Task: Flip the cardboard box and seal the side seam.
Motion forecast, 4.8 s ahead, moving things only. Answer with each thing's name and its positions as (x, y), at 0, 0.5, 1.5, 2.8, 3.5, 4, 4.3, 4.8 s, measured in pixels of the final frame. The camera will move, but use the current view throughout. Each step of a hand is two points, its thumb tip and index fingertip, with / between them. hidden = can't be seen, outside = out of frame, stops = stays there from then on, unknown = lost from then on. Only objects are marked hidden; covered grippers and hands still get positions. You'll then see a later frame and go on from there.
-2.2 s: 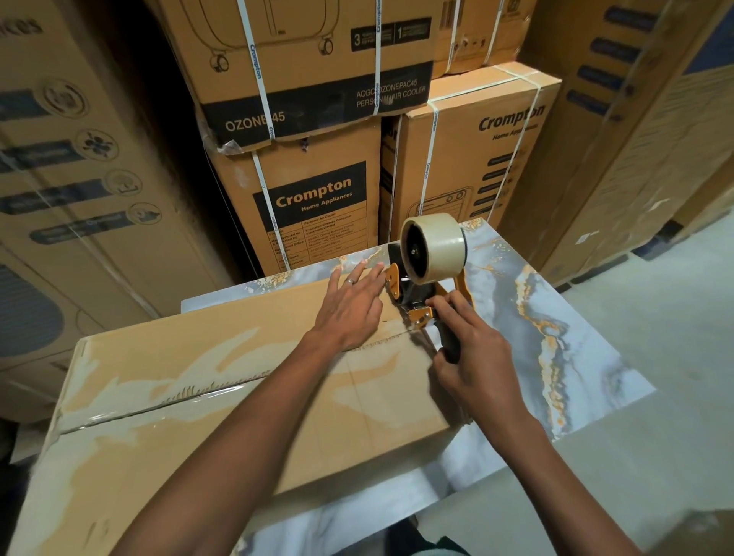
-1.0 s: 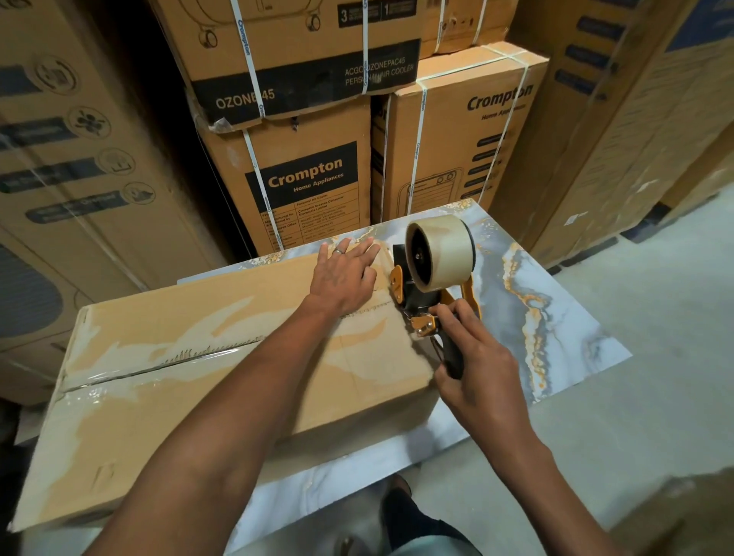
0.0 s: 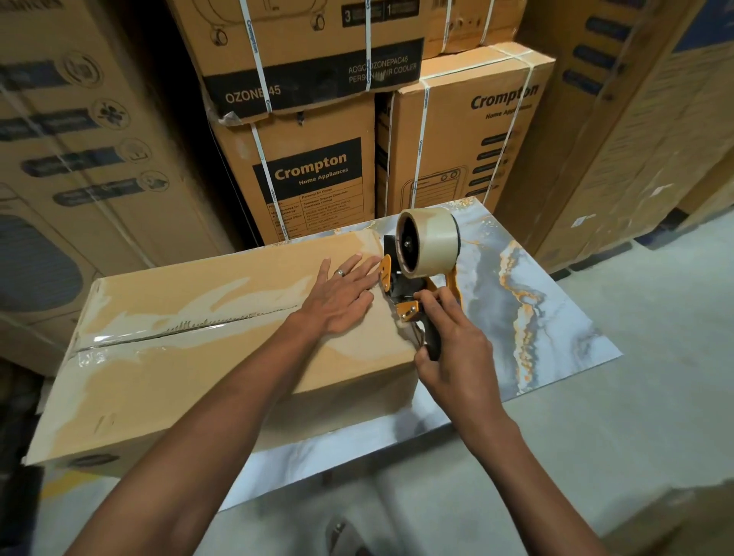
orange and black tape dispenser: (422, 275) (437, 300) (464, 333) (489, 371) (509, 396) (505, 385) (505, 388) (531, 395)
left hand: (368, 289)/(383, 262) (372, 288)/(384, 263) (411, 379)/(403, 303) (421, 373)/(401, 291) (425, 364)/(423, 305) (415, 363)/(424, 322) (410, 361)/(421, 325) (426, 365)/(428, 318)
right hand: (425, 352)/(417, 293) (441, 382)/(428, 320) (463, 415)/(453, 345) (496, 447)/(477, 370) (538, 458)/(499, 375) (541, 447)/(502, 358) (543, 444)/(498, 361) (571, 451)/(526, 373)

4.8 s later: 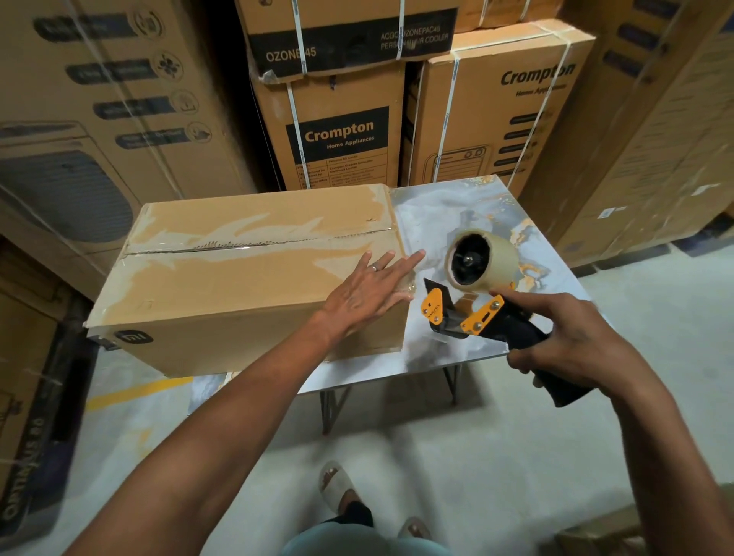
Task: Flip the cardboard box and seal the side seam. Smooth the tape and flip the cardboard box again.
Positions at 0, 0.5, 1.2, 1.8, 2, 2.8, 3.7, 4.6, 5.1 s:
orange and black tape dispenser: (484, 304) (493, 302) (479, 293) (476, 293) (478, 292) (484, 287) stops
left hand: (410, 295)/(418, 256) (407, 303)/(405, 278) (396, 307)/(420, 276) (403, 320)/(425, 286) (400, 290)/(399, 245) (382, 275)/(385, 240) (374, 253)/(370, 227) (357, 256)/(364, 249) (371, 263)/(373, 242)
right hand: (518, 361)/(488, 294) (501, 338)/(494, 312) (471, 320)/(477, 304) (459, 319)/(477, 305) (474, 306)/(484, 289) (413, 292)/(416, 263) (415, 250)/(409, 238) (380, 307)/(378, 286) (385, 251)/(394, 237)

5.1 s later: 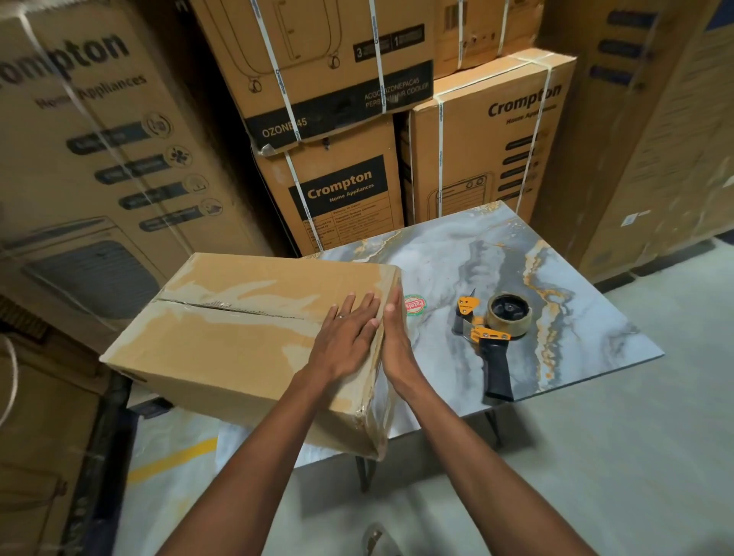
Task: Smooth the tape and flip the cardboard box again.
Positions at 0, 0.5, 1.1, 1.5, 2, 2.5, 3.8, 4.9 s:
brown cardboard box with Mi logo: (264, 338) (268, 335) (324, 311) (323, 312) (323, 312) (322, 311) (327, 314) (327, 307)
left hand: (374, 318)/(376, 295) (390, 347)/(379, 295) (363, 362)/(374, 321) (335, 372)/(331, 347) (279, 363)/(256, 342) (272, 365)/(255, 353) (278, 366)/(264, 347) (330, 373)/(273, 330)
right hand: (386, 305)/(396, 287) (439, 299)/(411, 295) (395, 347)/(401, 326) (409, 333)/(412, 323) (424, 302)/(430, 279) (415, 305)/(439, 280) (416, 325)/(428, 296) (412, 291)/(423, 269)

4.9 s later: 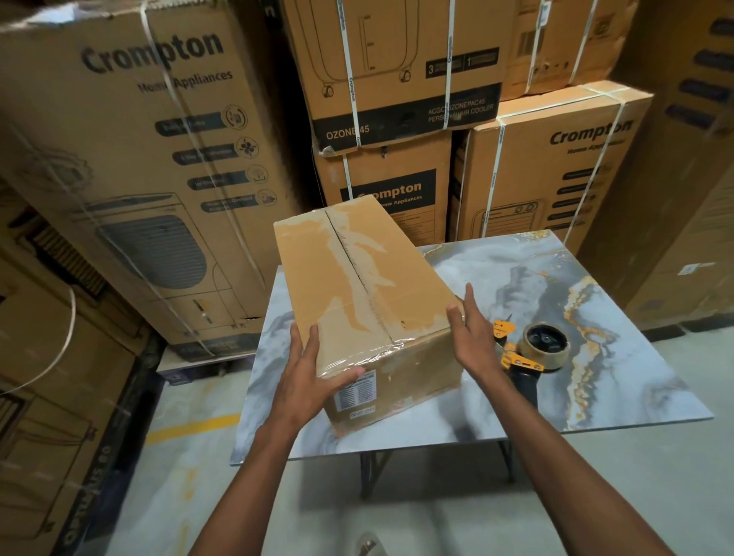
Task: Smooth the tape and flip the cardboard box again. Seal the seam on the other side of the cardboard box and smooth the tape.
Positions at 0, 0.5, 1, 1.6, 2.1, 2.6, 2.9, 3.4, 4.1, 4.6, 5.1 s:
brown cardboard box with Mi logo: (367, 307) (376, 301) (369, 302) (353, 299) (360, 312) (360, 310) (344, 310) (315, 325) (307, 330) stops
orange and black tape dispenser: (529, 359) (529, 359) (529, 359) (529, 359) (529, 359) (529, 359) (529, 359) (529, 359) (527, 356) (523, 352) (490, 305)
left hand: (363, 370)/(314, 320) (341, 354)/(320, 299) (454, 341)/(429, 304) (377, 373)/(378, 328) (261, 391)/(280, 344) (360, 352)/(354, 304) (328, 354)/(329, 304) (322, 369)/(307, 319) (431, 303)/(422, 277) (431, 303)/(423, 277) (422, 277)/(418, 253)
right hand: (453, 305)/(466, 286) (451, 321)/(448, 333) (465, 298)/(422, 268) (411, 334)/(396, 298) (355, 363)/(347, 335) (424, 333)/(428, 267) (403, 343)/(414, 285) (374, 362)/(393, 322) (501, 383)/(524, 364) (502, 383)/(516, 369) (475, 332)/(483, 321)

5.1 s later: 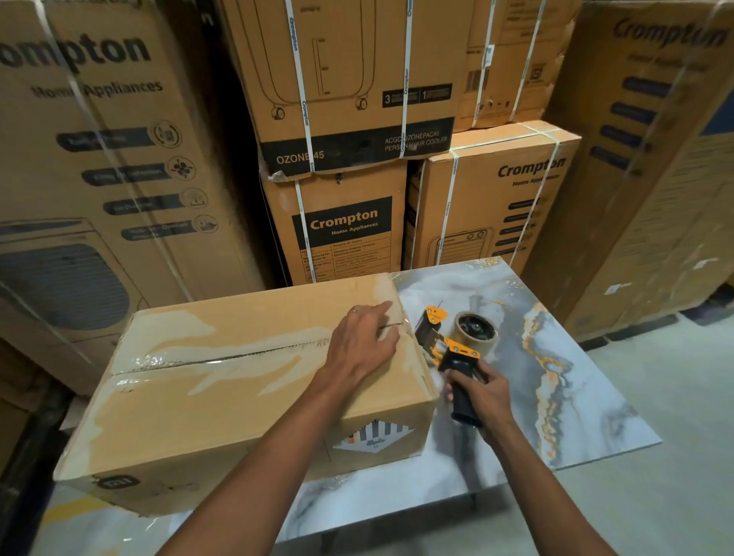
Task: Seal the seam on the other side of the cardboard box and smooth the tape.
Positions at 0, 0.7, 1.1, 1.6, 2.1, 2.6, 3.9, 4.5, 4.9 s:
orange and black tape dispenser: (461, 347) (436, 255) (429, 223) (416, 242) (412, 248) (412, 252) (418, 282) (423, 297) (436, 324)
left hand: (393, 326)/(387, 297) (378, 271)/(362, 237) (363, 250)/(357, 231) (376, 258)/(373, 226) (370, 272)/(372, 240) (370, 275)/(379, 278) (375, 297)/(389, 271) (378, 295)/(388, 274) (381, 298)/(388, 276)
right hand: (449, 379)/(455, 366) (426, 290)/(433, 269) (425, 260)/(428, 231) (418, 280)/(419, 246) (413, 289)/(413, 253) (413, 296)/(410, 266) (418, 345)/(416, 296) (426, 366)/(419, 316) (432, 399)/(434, 343)

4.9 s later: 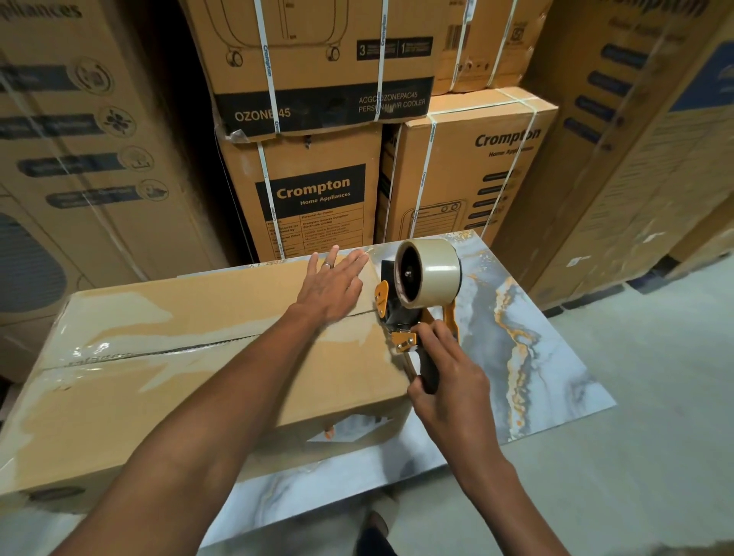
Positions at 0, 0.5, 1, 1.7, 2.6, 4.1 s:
orange and black tape dispenser: (420, 305) (415, 305) (425, 329) (439, 347) (470, 402) (501, 441)
left hand: (358, 276)/(365, 252) (365, 313)/(377, 278) (367, 313)/(378, 279) (399, 411)/(393, 326) (404, 412)/(400, 330) (411, 401)/(432, 351)
right hand: (415, 383)/(417, 326) (416, 387)/(410, 326) (425, 414)/(422, 350) (441, 435)/(439, 373) (460, 498)/(462, 433) (532, 535)/(506, 452)

